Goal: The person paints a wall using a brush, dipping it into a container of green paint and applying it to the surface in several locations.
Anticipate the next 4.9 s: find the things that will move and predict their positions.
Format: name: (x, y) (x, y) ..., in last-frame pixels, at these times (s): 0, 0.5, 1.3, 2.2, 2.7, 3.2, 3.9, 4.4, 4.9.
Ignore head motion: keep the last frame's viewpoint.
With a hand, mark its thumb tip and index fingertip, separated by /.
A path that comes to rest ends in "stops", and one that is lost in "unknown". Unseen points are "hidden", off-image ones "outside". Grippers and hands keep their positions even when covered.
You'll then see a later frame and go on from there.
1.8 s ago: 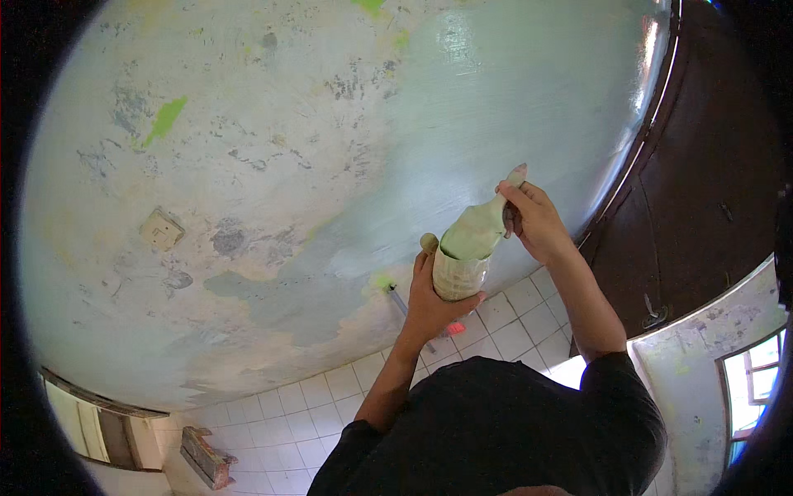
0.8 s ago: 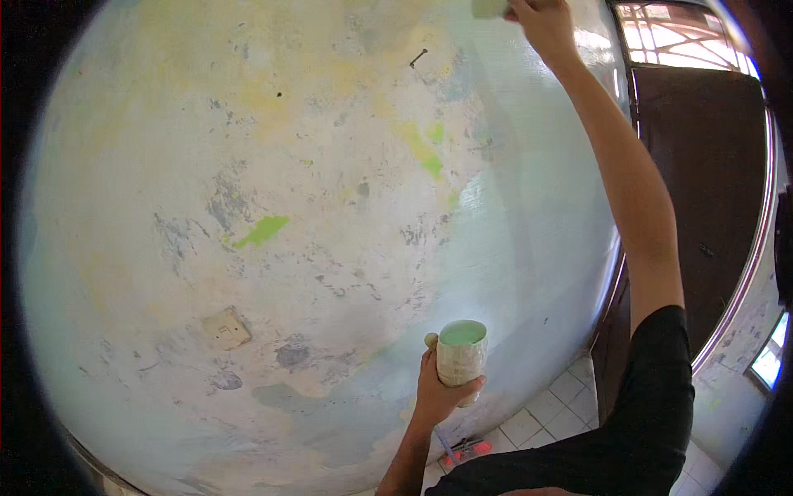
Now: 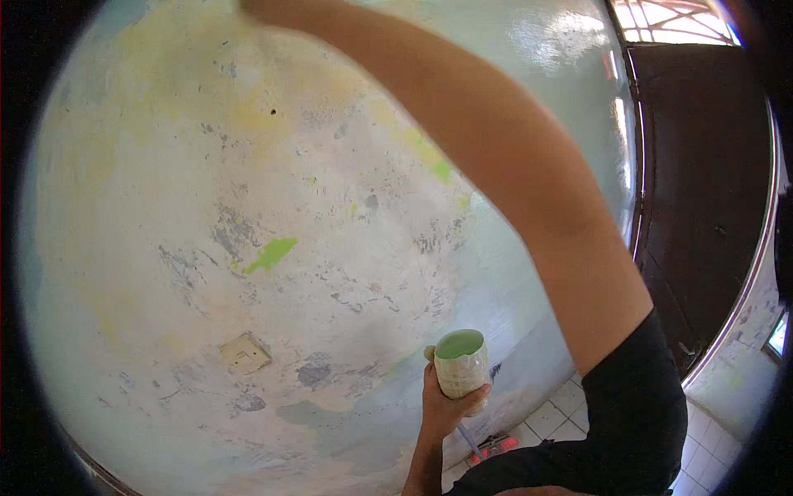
paint container with green paint: (461, 363) (462, 366) (467, 363) (458, 385) (482, 372) (461, 393) (470, 399) (450, 413) (454, 413)
paintbrush with red-tipped handle: hidden hidden hidden (178, 50) (471, 11) (202, 64) (454, 23) (156, 108) (179, 89)
left hand: (484, 387)/(450, 360) (485, 390)/(452, 362) (493, 385)/(458, 359) (484, 407)/(451, 381) (504, 397)/(468, 368) (489, 416)/(455, 391) (494, 423)/(458, 394) (478, 438)/(439, 409) (480, 436)/(441, 407)
right hand: outside outside outside (169, 75)/(168, 55) outside (215, 77)/(184, 77) outside (170, 120)/(155, 117) (368, 8)/(375, 11)

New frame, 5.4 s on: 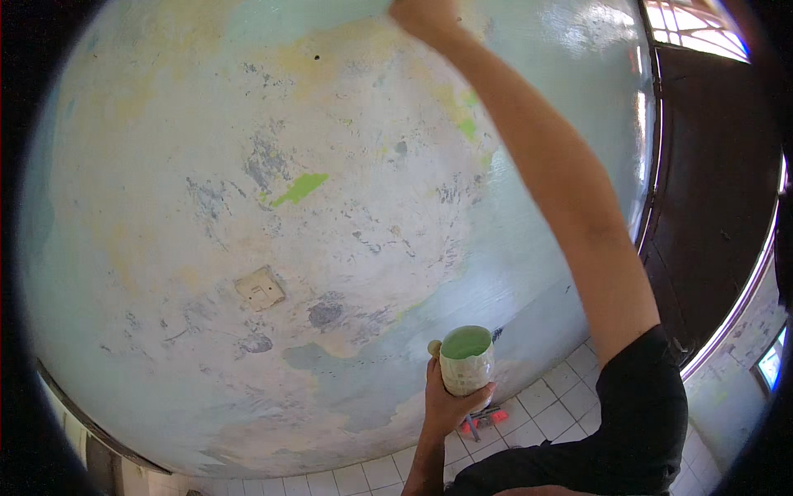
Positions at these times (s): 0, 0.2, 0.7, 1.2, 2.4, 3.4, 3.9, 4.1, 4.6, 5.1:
paint container with green paint: (466, 360) (462, 359) (472, 351) (467, 358) (467, 359) (443, 360) (422, 374) (418, 369) (407, 381) (446, 358)
paintbrush with red-tipped handle: (240, 24) (251, 19) (492, 13) hidden hidden hidden hidden hidden hidden hidden
left hand: (489, 387)/(455, 355) (483, 386)/(451, 355) (494, 379)/(461, 346) (490, 383)/(458, 352) (492, 383)/(460, 353) (467, 385)/(428, 354) (450, 395)/(416, 370) (446, 389)/(414, 366) (438, 398)/(401, 376) (475, 377)/(435, 353)
right hand: outside (248, 46)/(249, 37) outside outside outside outside outside outside (159, 19)/(153, 14) outside

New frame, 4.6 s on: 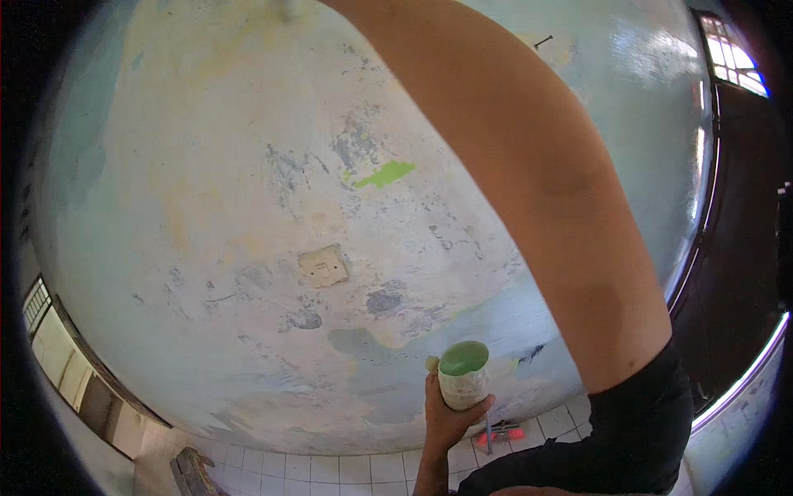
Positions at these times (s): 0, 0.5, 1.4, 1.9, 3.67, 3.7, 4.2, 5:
paint container with green paint: (463, 374) (504, 359) (532, 353) (535, 367) (536, 402) (537, 402) (540, 400) (550, 397)
paintbrush with red-tipped handle: hidden hidden (564, 87) (619, 56) (580, 361) (579, 362) (564, 368) (569, 362)
left hand: (490, 397)/(458, 369) (527, 383)/(495, 352) (551, 380)/(523, 348) (552, 394)/(525, 359) (548, 418)/(525, 381) (548, 418)/(526, 382) (557, 409)/(528, 378) (564, 406)/(537, 376)
right hand: outside outside (563, 115)/(558, 105) (628, 50)/(627, 58) (589, 369)/(585, 355) (587, 372)/(583, 359) (569, 378)/(562, 365) (573, 371)/(573, 357)

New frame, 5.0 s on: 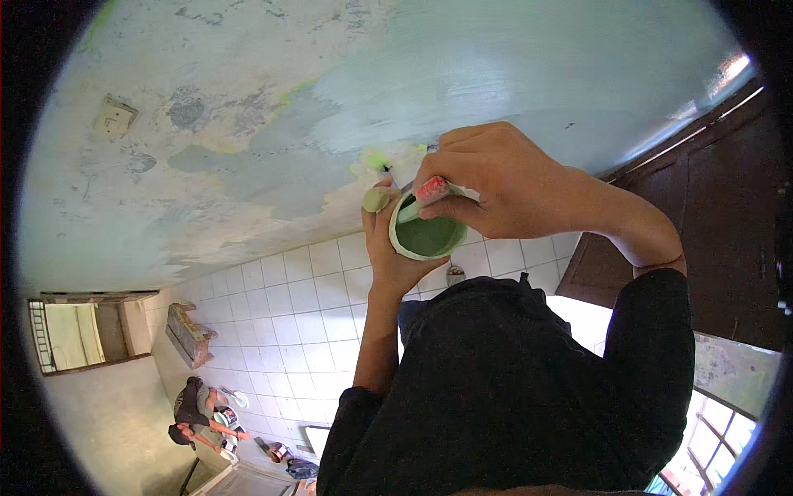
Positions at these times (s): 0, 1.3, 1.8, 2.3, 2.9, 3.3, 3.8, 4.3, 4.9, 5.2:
paint container with green paint: (426, 229) (412, 249) (424, 244) (437, 246) (499, 275) (560, 279) (594, 288) (578, 292) (541, 298) (528, 310)
paintbrush with red-tipped handle: (421, 200) (401, 234) (422, 227) (439, 242) (527, 274) (625, 299) (645, 314) (635, 324) (587, 324) (571, 347)
left hand: (452, 245)/(405, 194) (433, 275)/(401, 210) (441, 274)/(416, 209) (451, 276)/(436, 211) (512, 299)/(510, 237) (566, 308)/(567, 251) (598, 315)/(599, 260) (586, 319)/(572, 258) (560, 319)/(526, 271) (551, 332)/(513, 282)
right hand: (430, 218)/(430, 191) (409, 246)/(411, 229) (425, 243)/(429, 219) (451, 256)/(454, 237) (528, 283)/(537, 271) (625, 306)/(638, 298) (643, 331)/(655, 323) (637, 340)/(645, 337) (596, 333)/(600, 329) (578, 360)/(582, 344)

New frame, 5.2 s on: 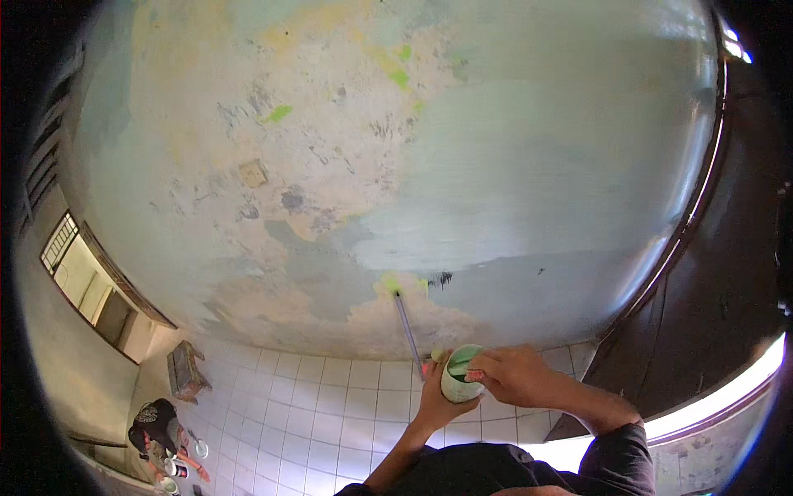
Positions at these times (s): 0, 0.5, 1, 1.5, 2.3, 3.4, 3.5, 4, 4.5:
paint container with green paint: (462, 376) (443, 368) (411, 363) (391, 355) (383, 350) (394, 312) (394, 310) (381, 299) (381, 293)
paintbrush with red-tipped handle: (467, 368) (439, 362) (398, 354) (376, 342) (369, 335) (384, 268) (383, 262) (402, 266) (412, 236)
left hand: (482, 399)/(452, 353) (459, 391)/(438, 349) (427, 386)/(407, 341) (405, 379)/(389, 335) (398, 371)/(380, 330) (414, 327)/(380, 299) (412, 325)/(379, 296) (393, 318)/(373, 282) (386, 317)/(376, 280)
right hand: (473, 379)/(480, 373) (441, 375)/(445, 368) (399, 362)/(404, 355) (375, 351)/(380, 345) (368, 343)/(372, 337) (381, 268)/(388, 258) (379, 261)/(386, 252) (411, 237)/(414, 246) (425, 230)/(424, 230)

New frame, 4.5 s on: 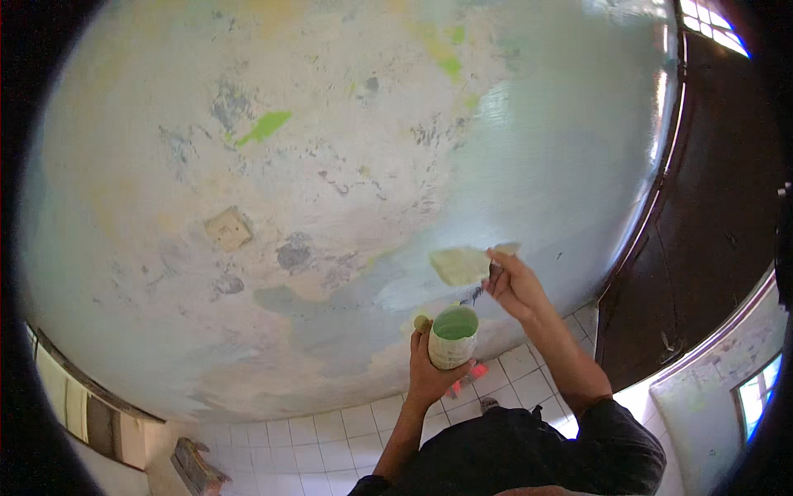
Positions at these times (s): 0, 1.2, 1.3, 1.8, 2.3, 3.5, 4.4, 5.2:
paint container with green paint: (452, 339) (433, 326) (434, 326) (430, 326) (429, 325) (444, 327) (438, 329) (445, 328)
paintbrush with red-tipped handle: (475, 263) outside outside (428, 39) (458, 1) (531, 9) (397, 25) hidden
left hand: (471, 362)/(437, 325) (454, 348)/(419, 315) (457, 349)/(421, 315) (452, 348)/(418, 317) (452, 347)/(414, 315) (467, 349)/(430, 316) (459, 350)/(421, 317) (467, 350)/(430, 317)
right hand: (492, 253)/(486, 253) (484, 7)/outside outside (429, 75)/(423, 57) (467, 23)/(457, 7) outside/(515, 4) (387, 58)/(386, 48) outside/(530, 1)

